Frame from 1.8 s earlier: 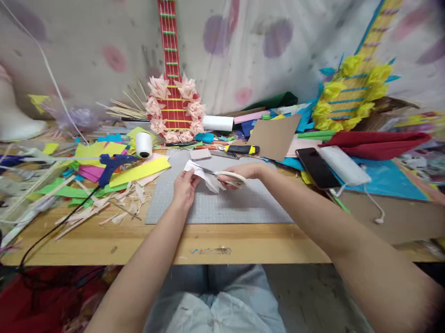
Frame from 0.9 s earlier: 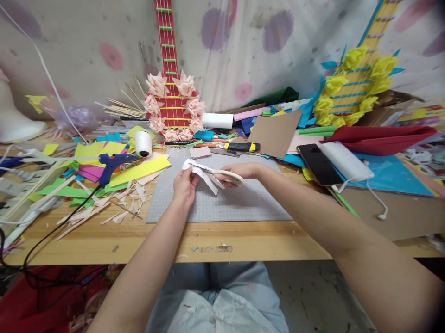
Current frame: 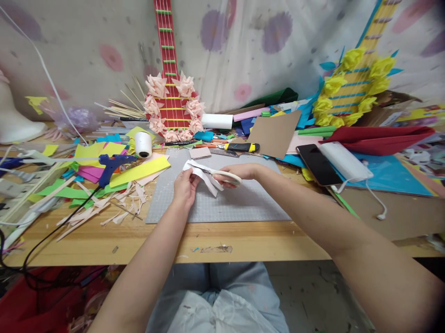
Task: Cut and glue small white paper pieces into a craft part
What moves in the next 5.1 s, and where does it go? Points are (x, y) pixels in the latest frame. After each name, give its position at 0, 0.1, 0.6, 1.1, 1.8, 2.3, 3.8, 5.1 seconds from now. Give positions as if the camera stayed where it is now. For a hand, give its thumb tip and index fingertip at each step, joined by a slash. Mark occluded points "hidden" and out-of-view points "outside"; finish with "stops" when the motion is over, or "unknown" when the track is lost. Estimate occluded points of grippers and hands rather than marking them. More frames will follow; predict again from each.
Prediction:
white-handled scissors: (218, 172) (216, 172) (213, 171) (214, 171) (250, 165) (256, 170) stops
white paper strip: hidden hidden hidden hidden (179, 174) (175, 175) (207, 172) (197, 163)
left hand: (193, 168)/(191, 169) (193, 168)/(192, 169) (194, 168)/(192, 169) (194, 169)/(192, 169) (164, 165)/(162, 164) (162, 164)/(161, 160) (196, 161)/(195, 163) (182, 164)/(179, 165)
right hand: (212, 181)/(222, 184) (211, 180)/(222, 184) (209, 180)/(220, 182) (210, 181)/(220, 183) (250, 170)/(256, 169) (226, 166)/(225, 159) (218, 181)/(217, 175) (218, 160)/(211, 154)

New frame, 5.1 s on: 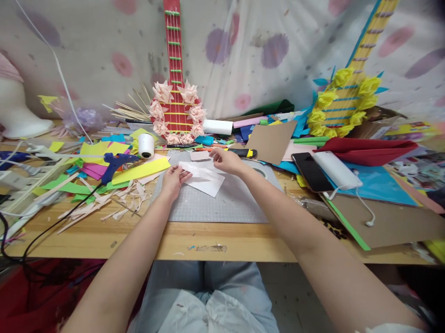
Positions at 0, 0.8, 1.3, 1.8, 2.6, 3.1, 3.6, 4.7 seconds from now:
white paper strip: (197, 165) (208, 163) (214, 163) stops
left hand: (182, 165)/(179, 166) (183, 172)/(173, 166) (186, 172)/(176, 164) (182, 172)/(172, 165) (183, 176)/(178, 164) stops
right hand: (216, 163)/(210, 157) (223, 164)/(220, 160) (201, 175)/(197, 165) (201, 180)/(197, 174) (210, 189)/(206, 180) (213, 189)/(209, 178) (213, 191)/(207, 182) (212, 192)/(207, 184)

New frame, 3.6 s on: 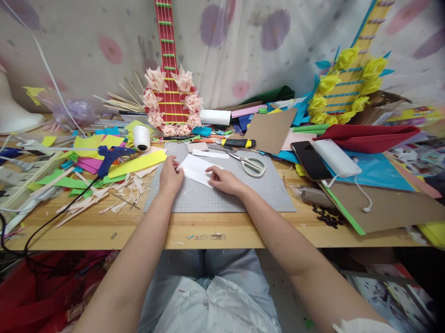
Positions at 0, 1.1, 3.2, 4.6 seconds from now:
right hand: (211, 182)/(205, 173) (211, 183)/(205, 175) (208, 182)/(203, 182) (209, 183)/(203, 182)

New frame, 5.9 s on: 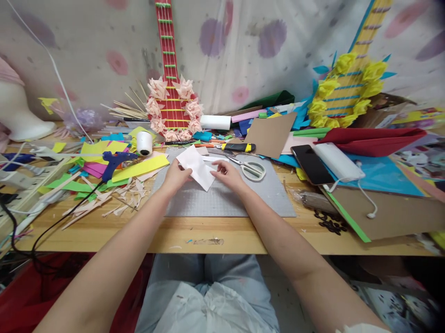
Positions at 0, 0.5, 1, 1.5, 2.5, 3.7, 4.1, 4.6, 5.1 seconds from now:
white paper sheet: (197, 167) (204, 166) (205, 170) (209, 164) (208, 164) (208, 163) (207, 164) (205, 164) (192, 166)
white paper strip: (193, 174) (196, 171) (200, 173) (199, 165) (198, 165) (198, 165) (197, 165) (198, 165) (185, 170)
left hand: (193, 172)/(189, 159) (199, 169)/(200, 153) (200, 171)/(204, 157) unknown
right hand: (210, 173)/(211, 164) (204, 158)/(204, 141) (196, 154)/(191, 147) (197, 147)/(195, 143) (198, 143)/(196, 139) (199, 143)/(196, 139) (199, 142)/(197, 138) (195, 143)/(194, 138) (219, 151)/(220, 148)

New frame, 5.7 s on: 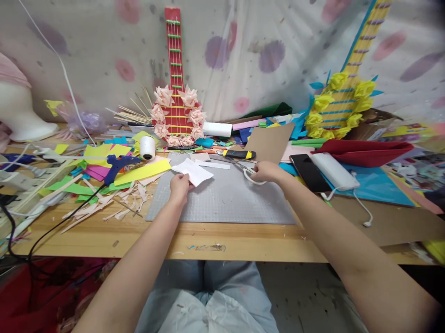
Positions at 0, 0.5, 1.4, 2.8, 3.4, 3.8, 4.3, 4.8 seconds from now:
white-handled scissors: (248, 170) (240, 177) (227, 182) (216, 180) stops
right hand: (252, 178)/(256, 176) (237, 186)/(239, 186) (225, 185)/(228, 193) (215, 186)/(222, 191) (216, 186)/(223, 189) (218, 186)/(225, 188) (218, 185)/(226, 188) (218, 186)/(227, 186)

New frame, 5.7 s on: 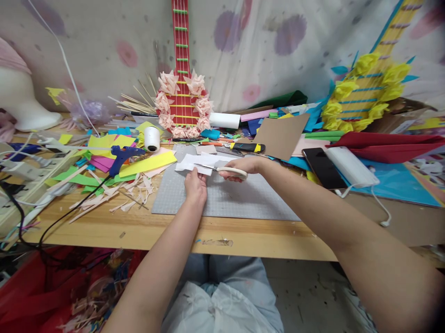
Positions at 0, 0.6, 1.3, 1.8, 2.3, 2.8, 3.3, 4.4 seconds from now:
white-handled scissors: (222, 169) (222, 170) (223, 170) (223, 169) (223, 169) (223, 169) (248, 168) (272, 171)
right hand: (217, 175)/(227, 180) (219, 177)/(230, 179) (219, 179)/(230, 179) (220, 176)/(231, 177) (219, 177)/(231, 177) (219, 178)/(230, 178) (247, 175)/(252, 178) (206, 169)/(208, 161)

